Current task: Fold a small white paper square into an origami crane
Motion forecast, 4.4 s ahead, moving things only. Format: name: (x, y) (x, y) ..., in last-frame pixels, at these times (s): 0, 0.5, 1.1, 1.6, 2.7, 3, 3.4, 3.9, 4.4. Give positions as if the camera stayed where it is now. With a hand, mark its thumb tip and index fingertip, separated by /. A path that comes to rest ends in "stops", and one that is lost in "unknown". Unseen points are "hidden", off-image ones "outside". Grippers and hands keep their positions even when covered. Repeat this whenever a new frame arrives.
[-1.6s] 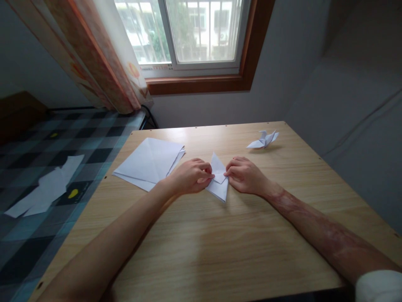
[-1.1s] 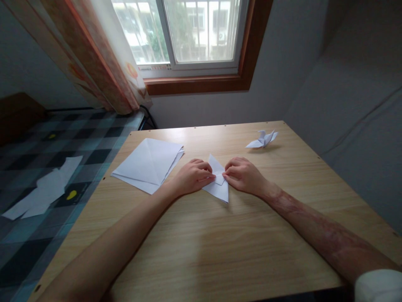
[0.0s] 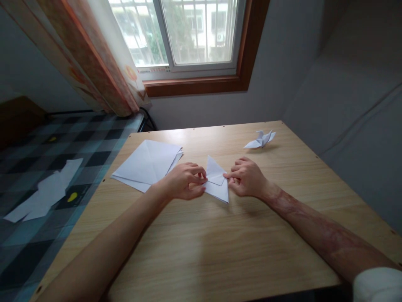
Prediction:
partly folded white origami paper: (216, 180) (217, 179) (228, 189) (231, 189) (225, 185) (221, 181) (217, 177) (213, 176) (214, 175)
left hand: (204, 188)/(207, 187) (206, 190)/(204, 190) (218, 208)/(229, 189) (219, 214)/(234, 195) (220, 205)/(228, 184) (219, 199)/(224, 179) (216, 193)/(218, 175) (212, 186)/(214, 176) (216, 186)/(207, 179)
right hand: (231, 180)/(225, 180) (233, 177)/(229, 179) (233, 177)/(230, 181) (234, 174)/(229, 178) (233, 169)/(228, 173) (232, 170)/(224, 169) (232, 179)/(221, 177) (228, 180)/(222, 172) (225, 179)/(223, 173)

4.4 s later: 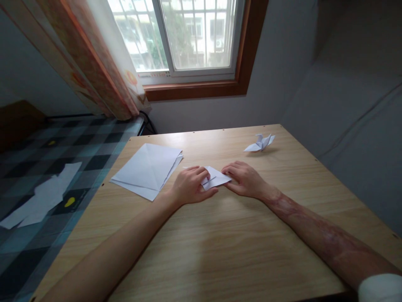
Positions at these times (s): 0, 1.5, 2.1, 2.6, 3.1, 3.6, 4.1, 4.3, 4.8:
left hand: (217, 190)/(208, 183) (207, 174)/(206, 177) (210, 174)/(208, 178) (211, 173)/(210, 180) (210, 173)/(207, 178) (206, 169)/(204, 172) (205, 171)/(200, 168) (207, 176)/(204, 173) (202, 176)/(205, 172)
right hand: (225, 183)/(223, 177) (224, 182)/(222, 184) (224, 181)/(221, 177) (224, 183)/(222, 176) (224, 189)/(216, 183) (227, 199)/(215, 189) (224, 197)/(217, 193) stops

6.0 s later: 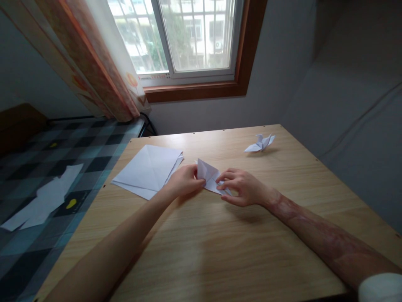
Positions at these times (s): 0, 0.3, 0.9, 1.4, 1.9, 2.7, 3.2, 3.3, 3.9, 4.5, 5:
left hand: (203, 182)/(203, 179) (202, 175)/(201, 174) (200, 165)/(196, 158) (197, 165)/(196, 163) (195, 171)/(193, 167) (197, 185)/(194, 183) (193, 188)/(193, 184) (192, 188)/(192, 185) (186, 185)/(189, 184) (183, 185)/(187, 184) (184, 185)/(185, 185)
right hand: (223, 197)/(219, 193) (221, 197)/(220, 194) (221, 196)/(221, 194) (219, 189)/(224, 193) (224, 188)/(229, 192) (226, 186)/(231, 189) stops

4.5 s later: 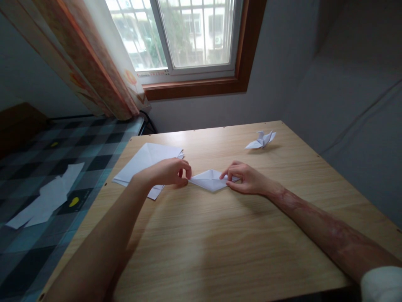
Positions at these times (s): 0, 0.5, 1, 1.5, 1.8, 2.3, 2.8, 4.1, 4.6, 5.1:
partly folded white origami paper: (212, 180) (212, 180) (212, 180) (212, 180) (212, 181) (211, 181) (210, 181) (219, 174) (217, 176) (215, 176)
left hand: (184, 182)/(188, 182) (185, 183)/(186, 183) (206, 179)/(203, 173) (205, 181)/(202, 176) (207, 179)/(200, 180) (201, 186)/(204, 174) (201, 182)/(203, 175) (210, 182)/(218, 182) (214, 182)/(213, 172) (218, 188)/(217, 167)
right hand: (229, 183)/(232, 186) (226, 183)/(230, 184) (226, 183)/(226, 185) (226, 183)/(224, 183) (226, 182)/(217, 182) (227, 183)/(216, 186) (228, 183)/(216, 186) (232, 172)/(227, 178) (232, 185)/(222, 186) (225, 187)/(222, 188)

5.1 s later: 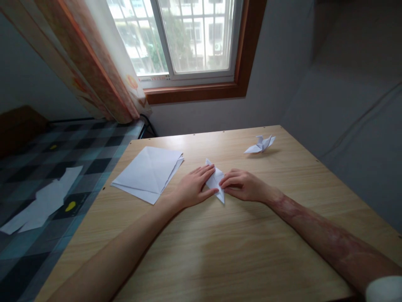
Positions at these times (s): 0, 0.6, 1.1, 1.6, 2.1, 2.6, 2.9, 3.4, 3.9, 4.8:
partly folded white origami paper: (215, 180) (215, 180) (216, 181) (215, 182) (215, 183) (215, 183) (218, 185) (219, 187) (217, 185) (218, 188)
left hand: (218, 192)/(217, 171) (219, 195)/(217, 168) (220, 199)/(217, 168) (221, 203)/(218, 167) (220, 203)/(217, 168) (220, 202)/(218, 168) (220, 200)/(223, 172) (219, 194)/(220, 171) (220, 192)/(217, 167) (219, 190)/(220, 168)
right hand: (225, 191)/(222, 192) (222, 189)/(224, 189) (223, 194)/(222, 187) (221, 197)/(222, 187) (223, 198)/(221, 187) (222, 196)/(221, 188) (226, 183)/(223, 184) (225, 183)/(221, 183) (222, 185)/(214, 170) (224, 180)/(217, 173)

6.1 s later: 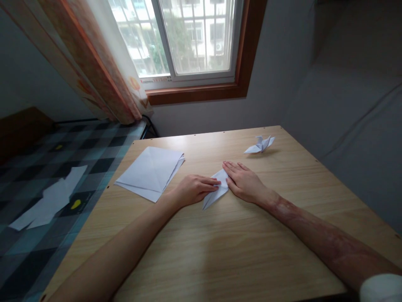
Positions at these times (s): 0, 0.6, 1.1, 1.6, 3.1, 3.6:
partly folded white origami paper: (217, 187) (218, 183) (217, 180) (216, 175) (218, 174) (221, 177)
left hand: (211, 190)/(222, 192) (215, 195)/(217, 190) (209, 183)/(212, 184) (204, 185)/(215, 172) (203, 190)/(196, 165) (221, 188)/(216, 181)
right hand: (228, 179)/(222, 166) (226, 177)/(225, 172) (227, 180)/(218, 173) (225, 182)/(218, 166) (236, 183)/(230, 166) (231, 178)/(231, 180)

